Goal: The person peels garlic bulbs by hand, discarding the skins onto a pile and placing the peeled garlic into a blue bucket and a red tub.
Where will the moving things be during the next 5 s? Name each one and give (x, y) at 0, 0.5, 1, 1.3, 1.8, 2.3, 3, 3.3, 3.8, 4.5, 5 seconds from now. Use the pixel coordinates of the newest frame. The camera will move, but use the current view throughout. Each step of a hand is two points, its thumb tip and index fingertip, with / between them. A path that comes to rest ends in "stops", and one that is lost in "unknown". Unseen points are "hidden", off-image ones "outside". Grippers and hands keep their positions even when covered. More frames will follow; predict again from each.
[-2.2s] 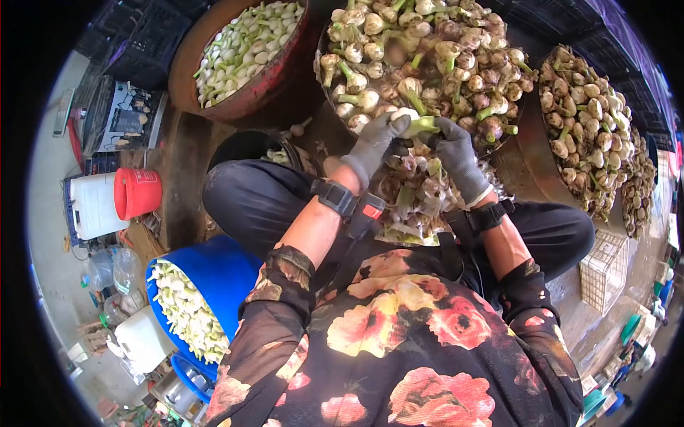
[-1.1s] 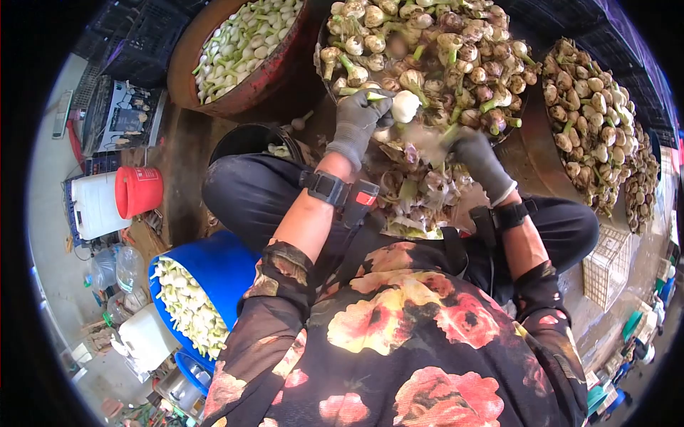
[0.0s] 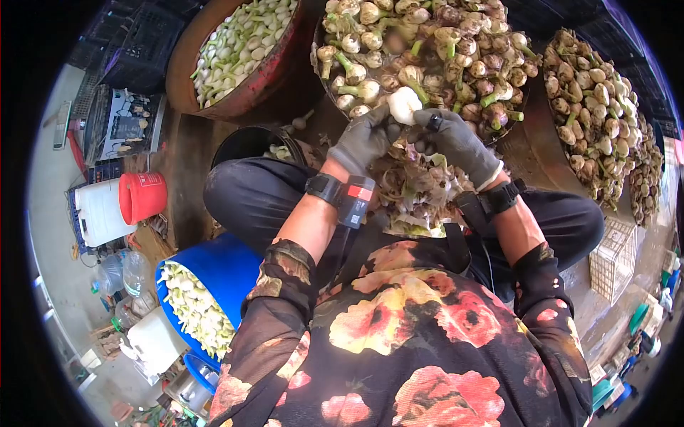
garlic bulb with green stem: (404, 105) (261, 27) hidden hidden hidden hidden hidden hidden hidden hidden hidden
garlic bulb with green stem: (411, 77) (411, 77) (413, 83) (408, 106) (404, 120) (395, 113) (398, 127) (389, 126) (372, 110) (380, 106) (372, 103)
left hand: (383, 104)/(393, 99) (281, 51)/(301, 41) (380, 94)/(369, 79) (419, 128)/(404, 79) (414, 124)/(407, 101) (404, 108)/(400, 105) (397, 109)/(380, 104) (379, 109)/(381, 104) (354, 89)/(380, 87) (358, 91)/(377, 89) (350, 97)/(359, 99)
right hand: (421, 114)/(412, 120) (430, 101)/(437, 89) (432, 84)/(433, 79) (435, 89)/(430, 99) (432, 119)/(426, 120) (423, 126)/(419, 118) (437, 131)/(433, 122) (462, 140)/(464, 133) (422, 110)/(412, 77) (405, 123)/(403, 112) (410, 129)/(409, 128)

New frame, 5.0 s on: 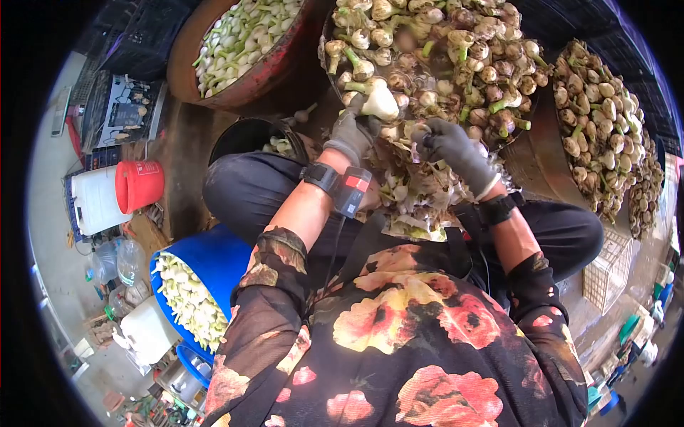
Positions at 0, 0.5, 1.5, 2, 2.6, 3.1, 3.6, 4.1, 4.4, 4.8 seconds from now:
garlic bulb with green stem: (381, 102) (402, 128) (400, 127) (301, 38) hidden hidden hidden hidden hidden hidden
garlic bulb with green stem: hidden hidden hidden hidden (431, 99) (417, 121) (407, 126) (416, 120) (411, 127) (369, 80)
left hand: (359, 95)/(367, 97) (402, 103)/(392, 112) (395, 103)/(379, 112) (267, 49)/(297, 46) (409, 109)/(404, 78) (428, 139)/(420, 105) (394, 101)/(414, 113) (410, 105)/(401, 104) (416, 118)/(395, 113) (351, 78)/(371, 71)
right hand: (419, 133)/(417, 132) (409, 131)/(420, 138) (404, 131)/(415, 140) (446, 129)/(444, 122) (445, 114)/(441, 102) (433, 112)/(425, 113) (430, 138)/(427, 122) (440, 142)/(438, 132) (436, 142)/(436, 132) (460, 161)/(469, 151)

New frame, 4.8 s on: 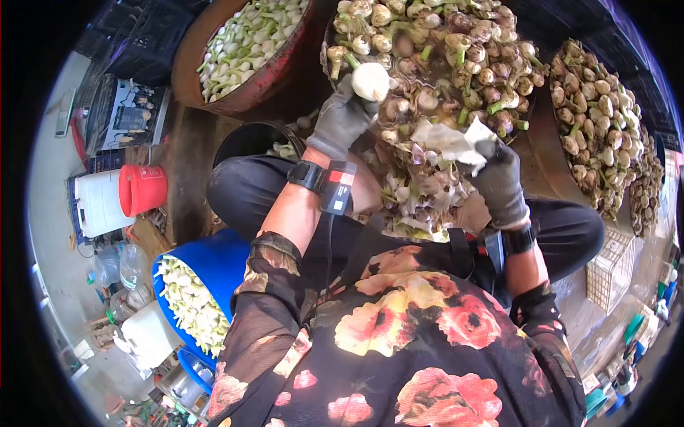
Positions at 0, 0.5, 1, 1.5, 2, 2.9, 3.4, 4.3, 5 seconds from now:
garlic bulb with green stem: (370, 81) (391, 97) (397, 106) (398, 114) (403, 134) hidden hidden hidden hidden
left hand: (352, 79)/(372, 73) (374, 93)/(389, 99) (377, 105)/(387, 110) (382, 106)/(385, 119) (393, 116)/(390, 121) (340, 79)/(357, 81) (422, 136)/(417, 101) (403, 106)/(412, 116) (391, 96)/(400, 103)
right hand: (459, 158)/(468, 148) (416, 108)/(408, 107) (397, 116)/(416, 107) (423, 122)/(427, 123) (412, 137)/(416, 140) (440, 117)/(437, 108) (424, 108)/(423, 115) (432, 134)/(423, 123) (434, 136)/(440, 126)

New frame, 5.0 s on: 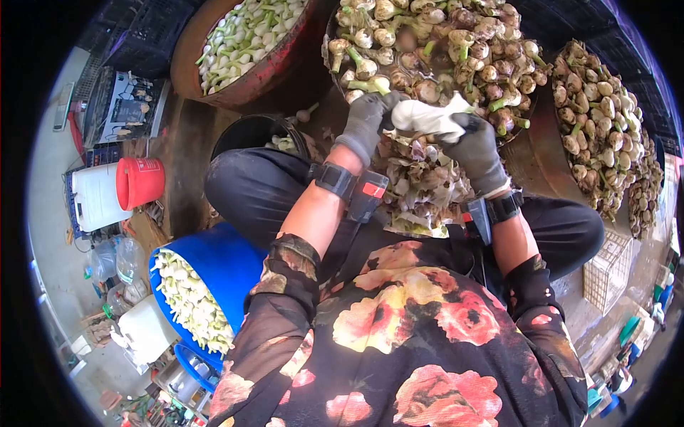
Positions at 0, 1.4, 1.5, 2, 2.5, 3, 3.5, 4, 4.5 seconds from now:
garlic bulb with pink streak: hidden (416, 116) (416, 120) (413, 118) (406, 110) (411, 128) (405, 121) (414, 130) (397, 114)
left hand: (394, 90)/(403, 97) (423, 135)/(416, 91) (422, 137)/(421, 93) (404, 113)/(410, 106) (386, 92)/(410, 109) (402, 104)/(408, 101) (401, 106)/(395, 100) (403, 110)/(409, 106) (389, 97)/(396, 92)
right hand: (437, 131)/(443, 121) (432, 100)/(430, 108) (425, 109)/(426, 122) (432, 124)/(430, 116) (438, 138)/(435, 130) (459, 132)/(455, 123) (422, 126)/(424, 114) (441, 139)/(447, 136) (430, 109)/(429, 104)

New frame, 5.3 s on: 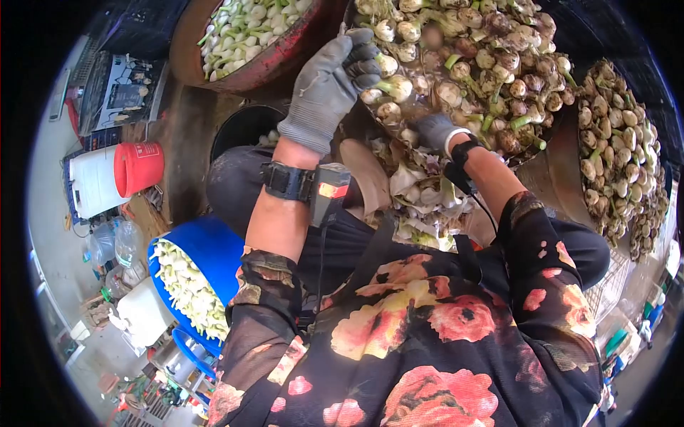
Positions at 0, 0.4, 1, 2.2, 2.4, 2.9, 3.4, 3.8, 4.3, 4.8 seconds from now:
garlic bulb with green stem: hidden (437, 129) (443, 139) (434, 127) (446, 140) (438, 130) (421, 108) (397, 99) hidden hidden
left hand: (341, 41)/(367, 38) (435, 141)/(441, 105) (435, 149)/(450, 122) (449, 135)/(432, 117) (434, 127)/(443, 126) (442, 117)/(437, 108) (399, 88)/(421, 89) (383, 76)/(397, 84) (331, 95)/(329, 80) (412, 139)/(400, 103)
right hand: (419, 134)/(409, 124) (450, 137)/(447, 115) (458, 149)/(454, 133) (457, 147)/(452, 131) (468, 162)/(459, 156) (454, 149)/(451, 136) (482, 189)/(485, 176) (459, 176)/(458, 161) (411, 127)/(409, 118) (435, 122)/(418, 109)

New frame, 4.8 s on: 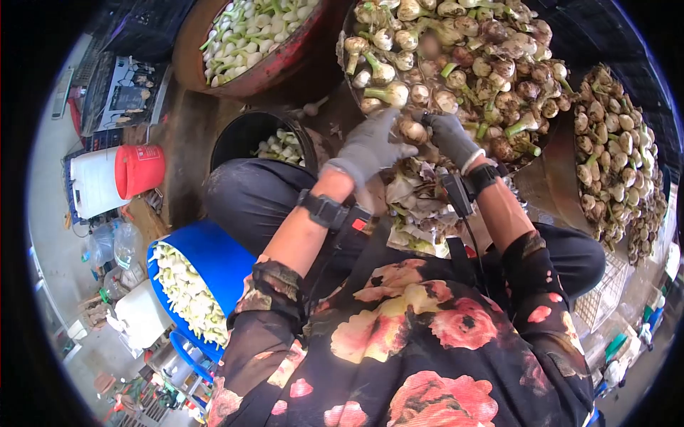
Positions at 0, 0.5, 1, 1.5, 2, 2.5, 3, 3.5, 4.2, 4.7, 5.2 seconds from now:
small garlic bulb: (414, 130) (424, 136) (433, 139) (432, 143) (432, 128) (437, 138) (433, 148) (234, 1) hidden hidden hidden
left hand: (408, 147)/(397, 111) (436, 156)/(424, 119) (428, 138)/(433, 126) (429, 130)/(434, 122) (438, 139)/(431, 122) (434, 125)/(420, 124) (423, 132)/(430, 129) (245, 16)/outside (387, 84)/(405, 88) (445, 138)/(430, 111) (445, 132)/(448, 127)
right hand: (432, 130)/(415, 118) (444, 132)/(443, 139) (452, 135)/(451, 137) (448, 134)/(447, 140) (447, 143)/(454, 128) (461, 158)/(457, 153) (488, 169)/(492, 149) (480, 188)/(479, 174) (449, 128)/(451, 124) (448, 114)/(447, 120) (461, 136)/(458, 125)

